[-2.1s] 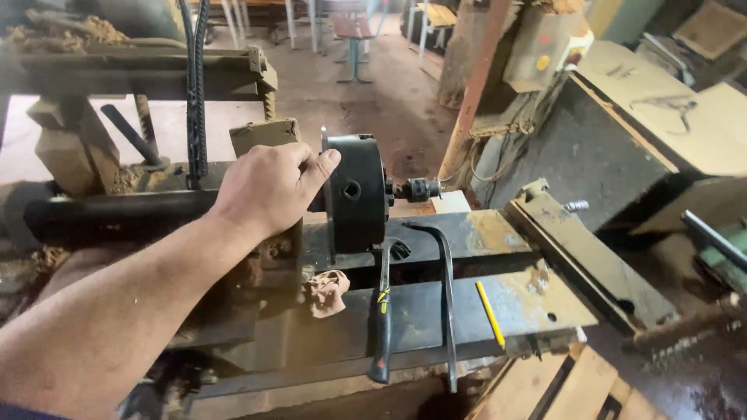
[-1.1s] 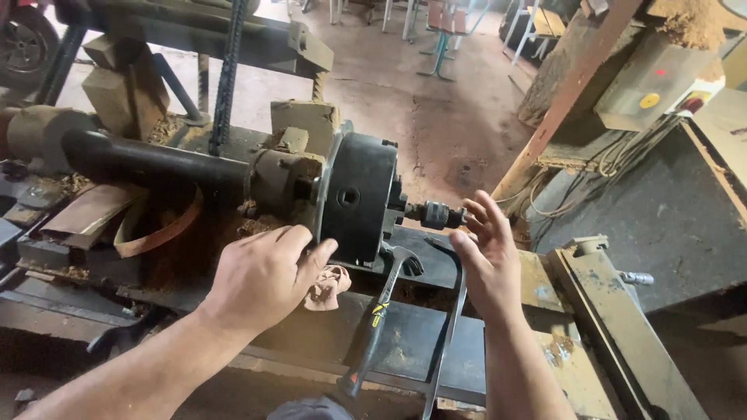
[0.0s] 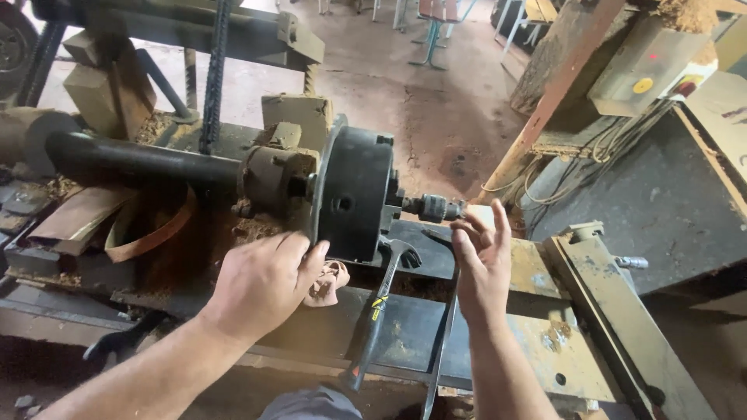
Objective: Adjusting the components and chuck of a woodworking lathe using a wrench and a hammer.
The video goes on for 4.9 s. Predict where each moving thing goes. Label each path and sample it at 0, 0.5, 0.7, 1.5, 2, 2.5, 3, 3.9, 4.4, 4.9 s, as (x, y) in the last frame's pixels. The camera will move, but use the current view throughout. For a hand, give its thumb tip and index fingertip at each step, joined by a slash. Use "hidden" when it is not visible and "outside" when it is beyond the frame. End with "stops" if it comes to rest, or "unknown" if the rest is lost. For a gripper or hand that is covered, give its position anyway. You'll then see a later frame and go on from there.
left hand: (327, 254)/(302, 266) (326, 202)/(303, 232) (326, 259)/(302, 285) (324, 205)/(298, 224) (332, 290)/(301, 311) (325, 248)/(298, 275) (322, 186)/(299, 216) (324, 171)/(307, 191) (327, 181)/(302, 205) (339, 168)/(324, 191)
right hand: (455, 234)/(495, 203) (458, 269)/(466, 246) (455, 272)/(464, 248) (446, 275)/(452, 249) (437, 287)/(443, 261) (439, 282)/(444, 258) (430, 294)/(433, 270) outside outside outside/(479, 419)

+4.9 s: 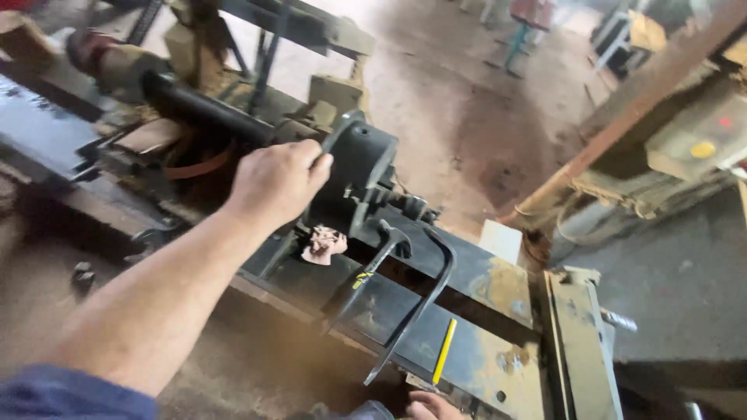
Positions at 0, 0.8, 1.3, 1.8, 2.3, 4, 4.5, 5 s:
bent black steel bar: (420, 306) (480, 318) (393, 212) (238, 261) (266, 196) (227, 55) (293, 176) (418, 221)
left hand: (326, 155)/(312, 170) (320, 183)/(302, 170) (328, 413)/(342, 350) (129, 401)/(146, 312) (193, 258)/(212, 206) unknown
right hand: (406, 397)/(406, 398) (415, 379)/(409, 406) unknown

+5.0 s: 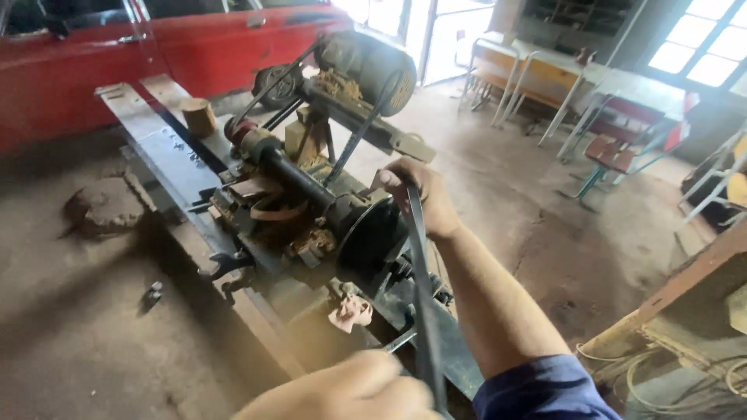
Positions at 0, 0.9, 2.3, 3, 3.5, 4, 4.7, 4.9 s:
bent black steel bar: (424, 297) (484, 210) (507, 205) (476, 165) (433, 132) (441, 138) (433, 144) (430, 146)
right hand: (379, 174)/(383, 185) (395, 201)/(390, 203) (581, 240)/(561, 222) (532, 135)/(543, 129) (459, 189)/(455, 199) (412, 287)/(423, 276) (418, 295)/(426, 279) (417, 299)/(428, 270)

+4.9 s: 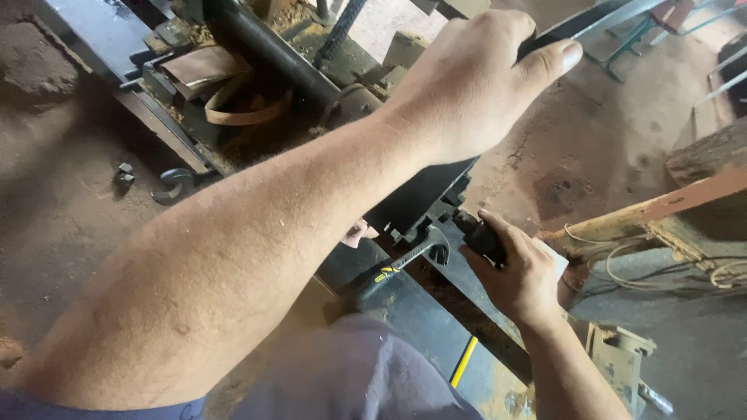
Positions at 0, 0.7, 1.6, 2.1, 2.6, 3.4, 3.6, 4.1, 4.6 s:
bent black steel bar: (595, 19) (610, 22) (652, 13) (650, 9) (676, 177) (526, 395) (453, 392) (354, 347) (292, 310)
left hand: (574, 47)/(507, 83) (577, 49)/(510, 83) (552, 84)/(530, 88) (546, 73)/(520, 86) (556, 132)/(538, 130) (497, 194)/(457, 187) (467, 198)/(439, 194) outside outside

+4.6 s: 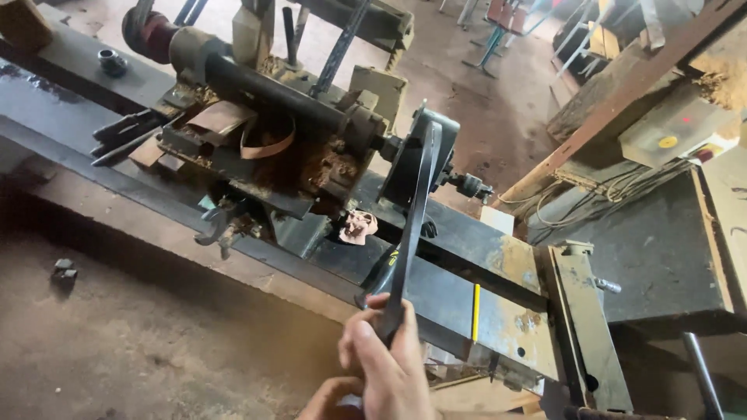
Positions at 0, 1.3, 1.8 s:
bent black steel bar: (412, 231) (360, 231) (312, 202)
left hand: (353, 387)/(364, 390) (298, 337)/(273, 340) (213, 274)/(200, 271)
right hand: (358, 315)/(367, 303) (359, 234)/(352, 249) (317, 191)/(318, 210)

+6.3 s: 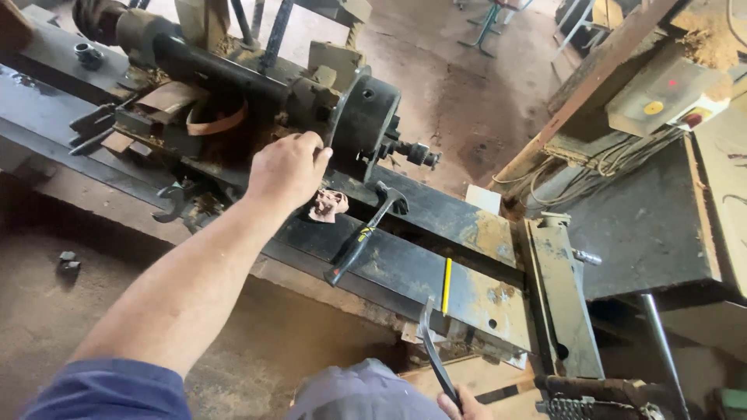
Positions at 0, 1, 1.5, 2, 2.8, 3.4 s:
large black lathe chuck: (364, 126) (367, 129) (367, 129) (367, 129) (369, 131) (390, 84)
bent black steel bar: (438, 362) (292, 301) (272, 262) (256, 231) (276, 87) (270, 61)
small metal drill chuck: (418, 153) (418, 153) (418, 153) (417, 147) (426, 150) (442, 102)
left hand: (328, 151)/(318, 154) (247, 372)/(245, 379) unknown
right hand: (440, 394)/(443, 401) (245, 348)/(239, 332) (343, 278)/(343, 256) (413, 145)/(428, 127) (421, 153)/(426, 142) (415, 55)/(400, 2)

